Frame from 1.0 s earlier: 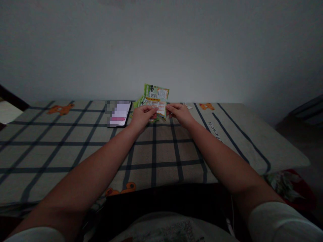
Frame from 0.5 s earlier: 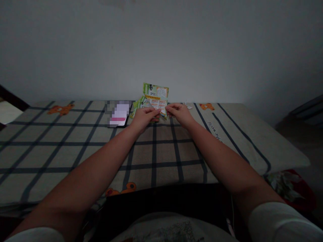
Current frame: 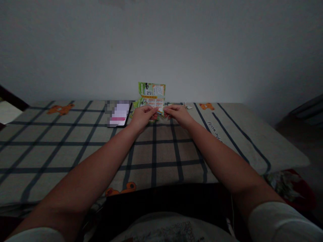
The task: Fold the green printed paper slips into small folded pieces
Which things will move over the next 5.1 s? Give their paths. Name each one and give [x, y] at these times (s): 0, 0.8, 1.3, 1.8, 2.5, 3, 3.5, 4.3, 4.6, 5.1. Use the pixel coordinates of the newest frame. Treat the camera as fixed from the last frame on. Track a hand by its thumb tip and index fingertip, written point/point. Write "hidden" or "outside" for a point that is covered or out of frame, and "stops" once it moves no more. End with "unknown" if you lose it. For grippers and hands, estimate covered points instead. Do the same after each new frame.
green printed paper slip: [152, 99] [153, 97] [155, 96] [156, 94] [156, 95] [156, 93] [157, 92] [155, 100] [154, 100] [157, 103]
left hand: [160, 108]/[156, 113] [162, 109]/[158, 114] [164, 111]/[161, 115] [164, 112]/[162, 114] [164, 113]/[162, 117] [165, 115]/[162, 119] [165, 114]/[163, 117] [163, 112]/[158, 115] [161, 109]/[158, 111] [162, 112]/[157, 114]

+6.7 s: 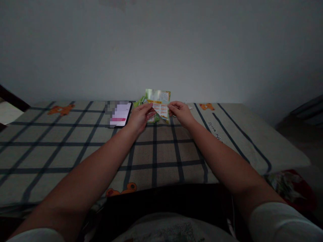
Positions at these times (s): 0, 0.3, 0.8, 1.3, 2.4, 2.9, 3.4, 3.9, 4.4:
green printed paper slip: [157, 105] [157, 105] [157, 106] [156, 107] [156, 103] [156, 100] [157, 99] [157, 96] [158, 96]
left hand: [154, 104]/[153, 105] [152, 104]/[150, 104] [150, 102]/[148, 103] [146, 99]/[145, 104] [162, 110]/[157, 113] [163, 111]/[159, 113] [164, 112]/[160, 114] [164, 112]/[159, 113] [164, 114]/[160, 115]
right hand: [166, 105]/[168, 107] [166, 106]/[168, 107] [167, 106]/[168, 108] [165, 107]/[167, 108] [165, 107]/[166, 109] [164, 109]/[165, 110] [163, 111]/[166, 111] [162, 113]/[164, 112] [162, 113]/[163, 114]

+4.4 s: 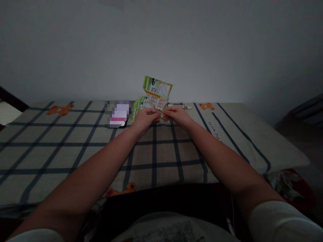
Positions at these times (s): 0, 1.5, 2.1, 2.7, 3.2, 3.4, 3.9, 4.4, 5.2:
green printed paper slip: [157, 95] [157, 98] [159, 96] [159, 95] [155, 99] [158, 102] [158, 104] [155, 106] [155, 107]
left hand: [163, 114]/[159, 115] [164, 113]/[162, 117] [165, 114]/[162, 118] [168, 117]/[160, 117] [160, 109]/[158, 111] [163, 112]/[161, 113] [158, 106]/[155, 109] [153, 102]/[152, 104] [148, 100]/[148, 105]
right hand: [162, 112]/[163, 114] [163, 110]/[164, 111] [163, 109]/[164, 111] [163, 109]/[164, 111] [163, 109]/[163, 111] [165, 106]/[166, 108] stops

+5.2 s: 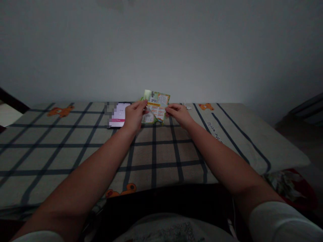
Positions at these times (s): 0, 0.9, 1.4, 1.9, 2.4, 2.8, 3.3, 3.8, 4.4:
green printed paper slip: [155, 108] [162, 103] [161, 105] [162, 103] [161, 105] [158, 107] [156, 108] stops
left hand: [148, 101]/[148, 106] [156, 108]/[153, 105] [156, 114]/[157, 107] [158, 109]/[157, 104] [161, 113]/[159, 115] [163, 115]/[159, 116] [162, 116]/[159, 119] stops
right hand: [165, 108]/[165, 110] [169, 104]/[170, 101] [169, 105]/[169, 102] [168, 103]/[169, 104] [170, 101]/[170, 95] [165, 106]/[166, 108] stops

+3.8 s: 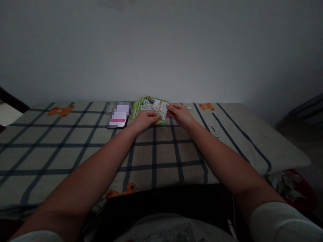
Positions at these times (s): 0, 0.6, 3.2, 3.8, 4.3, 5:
green printed paper slip: [155, 109] [155, 109] [151, 107] [150, 105] [149, 106] [155, 110]
left hand: [163, 118]/[159, 120] [162, 118]/[159, 120] [159, 111]/[156, 114] [159, 109]/[155, 112] [159, 110]/[155, 112] [163, 115]/[159, 117]
right hand: [166, 106]/[166, 108] [165, 106]/[166, 108] [161, 112]/[161, 114] [159, 117]/[160, 115] [160, 114]/[161, 114] [164, 107]/[166, 108]

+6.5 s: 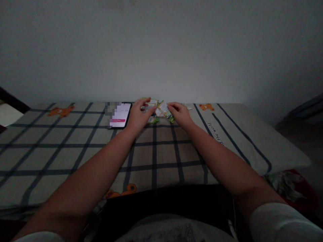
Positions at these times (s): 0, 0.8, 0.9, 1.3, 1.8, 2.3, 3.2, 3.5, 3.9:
green printed paper slip: [161, 110] [160, 114] [160, 114] [160, 117] stops
left hand: [156, 108]/[152, 100] [160, 113]/[160, 112] [160, 114]/[159, 111] [158, 112]/[159, 111] [158, 111]/[158, 104] [158, 109]/[158, 111] [161, 114]/[163, 114] [161, 115]/[163, 116] [158, 114]/[159, 114]
right hand: [167, 106]/[165, 107] [163, 111]/[163, 107] [164, 109]/[162, 108] [163, 113]/[159, 115] [161, 115]/[158, 114] [164, 111]/[159, 110] [163, 113]/[162, 115] [163, 114]/[162, 115] [160, 113]/[161, 115]

